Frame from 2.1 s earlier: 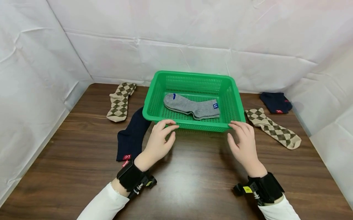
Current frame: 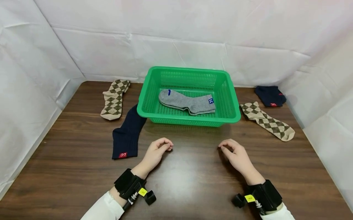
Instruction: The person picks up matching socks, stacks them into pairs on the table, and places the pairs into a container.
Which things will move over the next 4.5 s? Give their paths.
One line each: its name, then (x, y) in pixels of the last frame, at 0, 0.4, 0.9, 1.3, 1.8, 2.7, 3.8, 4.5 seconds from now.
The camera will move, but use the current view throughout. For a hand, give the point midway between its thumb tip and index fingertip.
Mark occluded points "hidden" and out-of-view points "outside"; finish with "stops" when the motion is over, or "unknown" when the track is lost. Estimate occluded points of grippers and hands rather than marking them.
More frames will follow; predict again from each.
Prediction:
beige and olive argyle sock: (269, 123) (269, 123) (270, 123) (270, 124) (260, 134) (240, 148) (204, 146) (201, 144)
right hand: (221, 147) (245, 126) (254, 117) (251, 121) (246, 137) (231, 157) (197, 156) (193, 152)

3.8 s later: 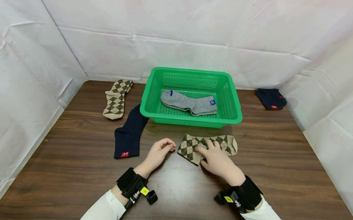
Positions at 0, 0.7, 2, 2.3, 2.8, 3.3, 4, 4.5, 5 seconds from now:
beige and olive argyle sock: (207, 147) (204, 145) (202, 145) (202, 145) (198, 145) (196, 144) (196, 145) (196, 144) (191, 143)
left hand: (174, 146) (174, 146) (184, 151) (181, 147) (172, 139) (162, 137) (158, 135) (173, 142) (180, 144)
right hand: (198, 156) (194, 153) (222, 138) (222, 138) (222, 138) (222, 138) (221, 137) (217, 140) (206, 140)

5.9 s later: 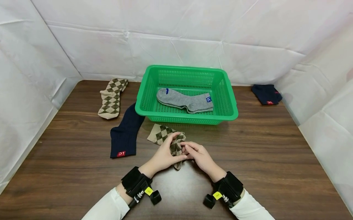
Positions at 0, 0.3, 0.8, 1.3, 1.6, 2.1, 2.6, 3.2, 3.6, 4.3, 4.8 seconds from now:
beige and olive argyle sock: (175, 142) (174, 142) (177, 153) (184, 144) (189, 146) (193, 143) (193, 143) (197, 144) (197, 144) (194, 141) (194, 140)
left hand: (182, 144) (178, 142) (177, 148) (168, 132) (167, 137) (162, 135) (157, 132) (160, 137) (162, 139) (156, 127) (156, 130)
right hand: (182, 146) (184, 144) (183, 152) (197, 142) (204, 142) (217, 136) (224, 131) (231, 127) stops

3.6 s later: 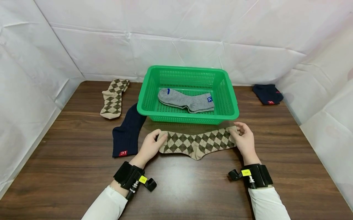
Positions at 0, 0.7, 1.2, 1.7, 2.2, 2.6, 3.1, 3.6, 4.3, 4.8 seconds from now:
beige and olive argyle sock: (198, 144) (195, 140) (195, 139) (195, 139) (194, 139) (194, 137) (193, 135) stops
left hand: (163, 139) (157, 127) (157, 130) (159, 131) (166, 138) (166, 138) (166, 137) (166, 136) (164, 133) (153, 128)
right hand: (232, 127) (232, 127) (232, 127) (231, 128) (219, 138) (222, 135) (222, 133) (222, 133) (224, 130) (224, 131)

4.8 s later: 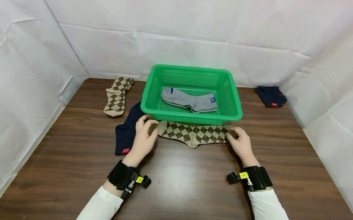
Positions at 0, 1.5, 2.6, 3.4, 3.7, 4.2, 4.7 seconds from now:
beige and olive argyle sock: (117, 96) (117, 96) (104, 109) (86, 132) (87, 135) (85, 148) (108, 157)
left hand: (156, 126) (117, 105) (105, 124) (102, 150) (97, 144) (85, 152) unknown

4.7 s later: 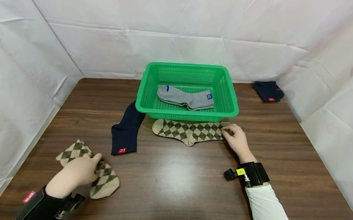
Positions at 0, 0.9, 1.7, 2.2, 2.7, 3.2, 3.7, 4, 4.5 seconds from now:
beige and olive argyle sock: (104, 158) (152, 174) (176, 171) (175, 171) (179, 171) (181, 173) (187, 171) (184, 168) (189, 165)
right hand: (223, 130) (223, 130) (222, 130) (223, 131) (211, 153) (206, 166) (212, 158) (213, 158) (221, 150)

